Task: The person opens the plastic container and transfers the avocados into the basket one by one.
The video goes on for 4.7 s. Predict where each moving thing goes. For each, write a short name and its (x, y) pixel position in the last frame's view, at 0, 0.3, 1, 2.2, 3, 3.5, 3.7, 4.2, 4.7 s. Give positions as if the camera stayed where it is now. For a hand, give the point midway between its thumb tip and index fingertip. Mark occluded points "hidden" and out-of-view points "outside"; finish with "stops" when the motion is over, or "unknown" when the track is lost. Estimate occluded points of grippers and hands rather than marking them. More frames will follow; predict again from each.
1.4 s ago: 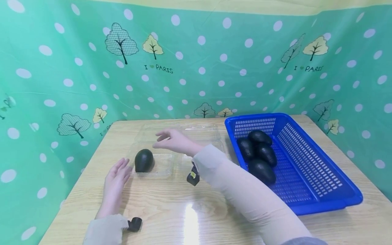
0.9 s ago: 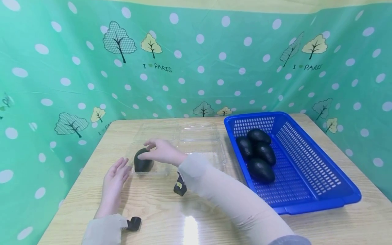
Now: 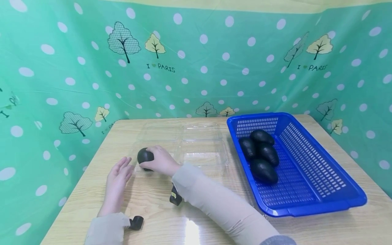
dark avocado: (146, 159) (145, 158) (144, 159) (145, 160) (144, 160) (145, 155) (146, 153) (146, 148) (153, 138)
right hand: (138, 157) (140, 159) (141, 159) (139, 159) (138, 160) (139, 155) (139, 152) (140, 146) (147, 137)

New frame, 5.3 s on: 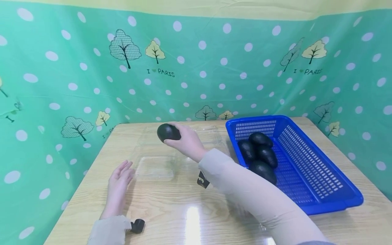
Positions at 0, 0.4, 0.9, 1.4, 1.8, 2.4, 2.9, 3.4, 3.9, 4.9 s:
dark avocado: (168, 133) (178, 130) (191, 125) (209, 121) (223, 120) (250, 124) (265, 128) (274, 133) (280, 140) (281, 150)
right hand: (163, 132) (172, 128) (185, 123) (204, 118) (220, 117) (247, 120) (263, 124) (272, 128) (277, 137) (279, 148)

